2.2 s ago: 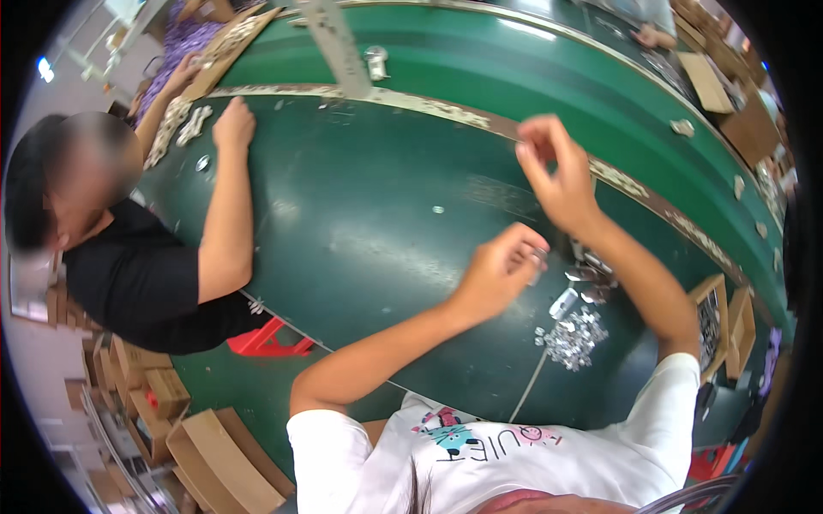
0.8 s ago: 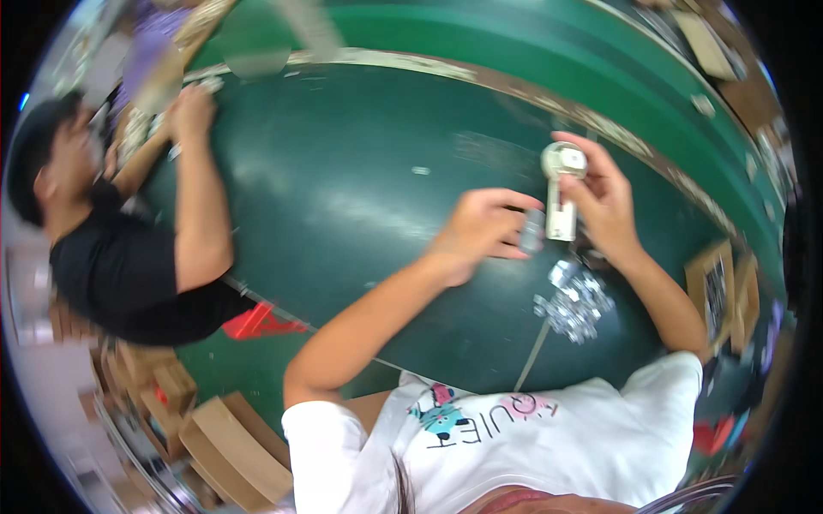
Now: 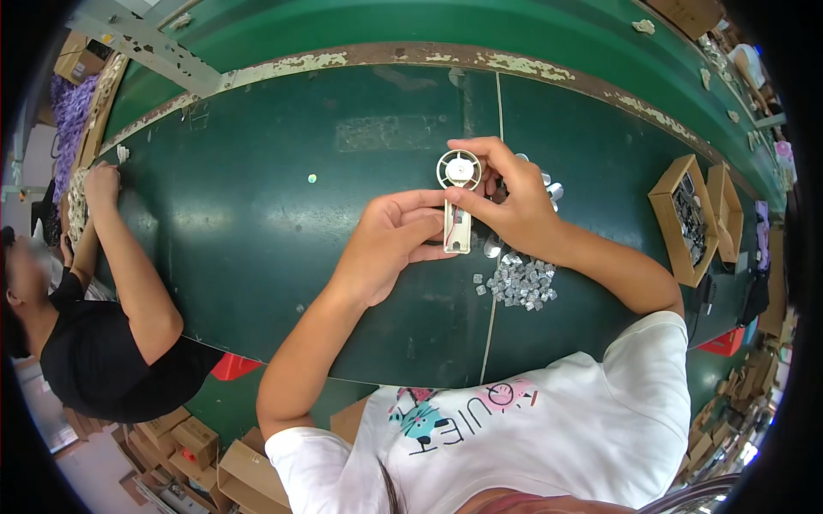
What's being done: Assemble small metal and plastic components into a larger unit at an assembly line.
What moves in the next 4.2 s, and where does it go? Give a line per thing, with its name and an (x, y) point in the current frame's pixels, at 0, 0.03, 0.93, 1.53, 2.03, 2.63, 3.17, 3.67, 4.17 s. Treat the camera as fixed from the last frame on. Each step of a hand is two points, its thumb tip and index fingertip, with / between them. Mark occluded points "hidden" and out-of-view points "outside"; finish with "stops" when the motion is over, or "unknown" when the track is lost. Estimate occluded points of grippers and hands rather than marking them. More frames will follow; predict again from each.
cream plastic mini fan housing: (458, 199) (458, 198) (464, 188) (486, 192) (512, 200) (546, 185) (527, 199) (490, 190) hidden
left hand: (444, 217)/(457, 198) (444, 216)/(457, 198) (454, 210)/(433, 161) (452, 211)/(452, 191) (455, 216)/(456, 198) (454, 207)/(453, 189) (471, 249)/(441, 249) (478, 232)/(462, 211) (479, 244)/(490, 204)
right hand: (451, 198)/(453, 150) (451, 199)/(453, 150) (464, 189)/(459, 175) (466, 198)/(460, 168) (466, 201)/(456, 176) (473, 180)/(459, 165) (477, 186)/(467, 167) (482, 162)/(472, 133) outside

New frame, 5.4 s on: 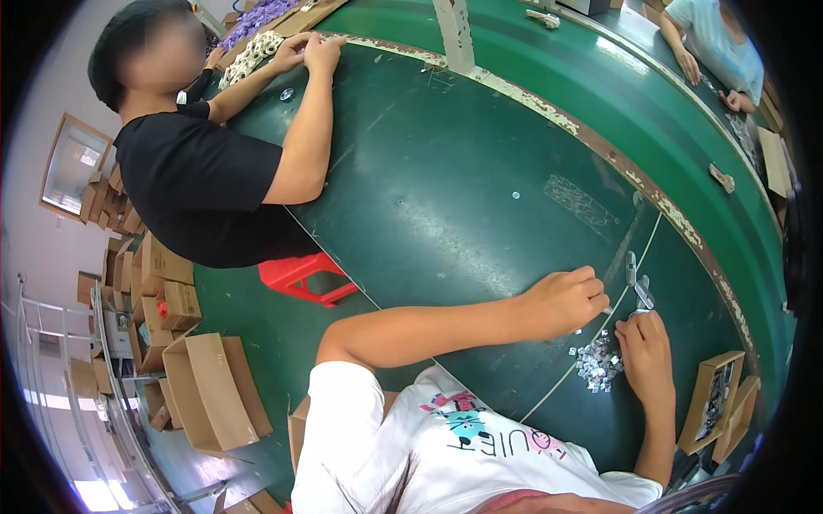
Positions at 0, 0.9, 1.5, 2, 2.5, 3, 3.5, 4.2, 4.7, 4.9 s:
oblong silver cover plate: hidden (599, 256) (594, 258) (598, 261) (599, 264) (602, 266) (598, 274) (586, 266) (581, 247) (584, 252)
left hand: (588, 310)/(595, 304) (593, 260)/(594, 253) (587, 260)/(596, 246) (597, 268)/(602, 246) (597, 272)/(601, 257) (601, 273)/(608, 258) (599, 277)/(605, 266) (585, 263)/(595, 249) (584, 243)/(595, 221) (584, 252)/(597, 235)
right hand: (623, 335)/(626, 327) (608, 277)/(611, 263) (618, 273)/(622, 261) (607, 278)/(608, 268) (601, 280)/(606, 275) (605, 281)/(611, 280) (600, 285)/(605, 277) (604, 280)/(608, 276) (654, 239)/(657, 230) (648, 244)/(653, 231)

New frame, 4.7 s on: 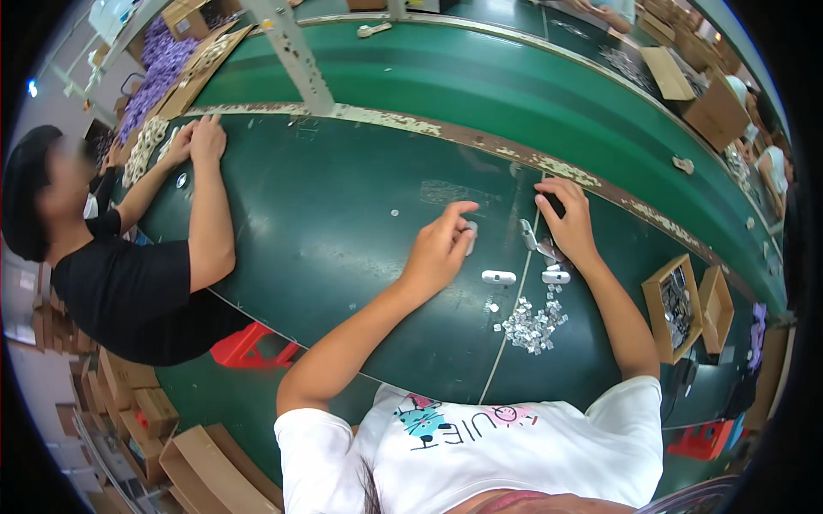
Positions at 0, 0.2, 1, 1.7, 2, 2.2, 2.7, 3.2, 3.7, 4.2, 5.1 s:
cream plastic mini fan housing: (373, 28) (373, 28) (373, 28) (373, 28) (373, 28) (373, 28) (370, 37) (441, 77) (548, 199) (531, 242) (526, 244)
oblong silver cover plate: (469, 236) (473, 240) hidden hidden hidden hidden hidden (407, 222) (498, 244) hidden hidden
left hand: (471, 232)/(474, 208) (474, 240)/(480, 220) (476, 242)/(483, 228) (490, 294)/(505, 276) (430, 276)/(450, 257) (428, 285)/(443, 268) (424, 279)/(431, 262) (410, 216)/(407, 195) (489, 225)/(497, 221) (508, 251)/(518, 249) (512, 257)/(517, 249)
right hand: (543, 199)/(543, 189) (539, 205)/(540, 191) (545, 200)/(545, 192) (451, 106)/(472, 70) (430, 51)/(458, 31) (407, 53)/(430, 29) (432, 55)/(438, 40) (489, 72)/(480, 58) (518, 172)/(522, 161) (500, 233)/(515, 219) (501, 234)/(515, 218)

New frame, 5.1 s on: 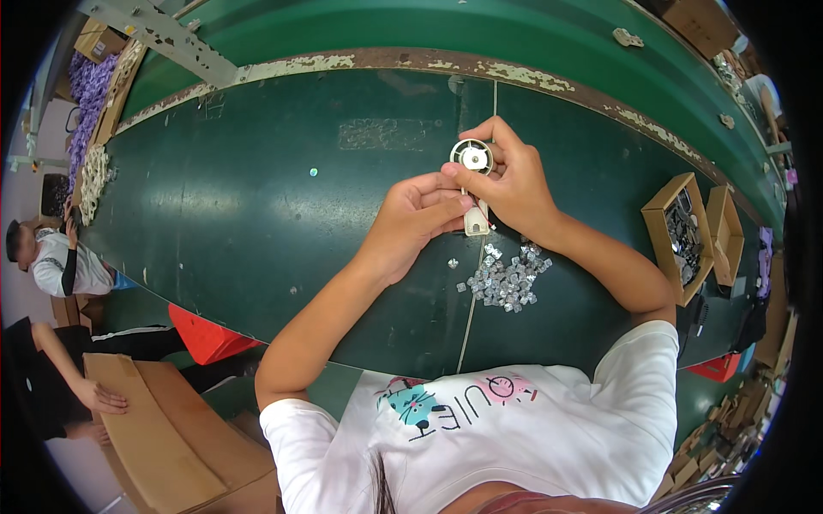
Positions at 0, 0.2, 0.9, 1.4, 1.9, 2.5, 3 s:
cream plastic mini fan housing: (473, 185) (464, 173) (497, 129) (492, 137) (495, 125) outside outside
oblong silver cover plate: (448, 223) (448, 223) (448, 223) (448, 223) (448, 223) (448, 223) (497, 192)
left hand: (466, 197)/(474, 183) (458, 188)/(454, 162) (477, 187)/(456, 163) (484, 213)/(444, 186) (493, 207)/(460, 187) (446, 176)/(419, 130) (467, 220)/(478, 186)
right hand: (446, 169)/(464, 145) (454, 165)/(460, 135) (493, 138)/(479, 117) (487, 137)/(475, 120) (476, 117)/(466, 97) (486, 167)/(462, 136) (510, 202)/(499, 182)

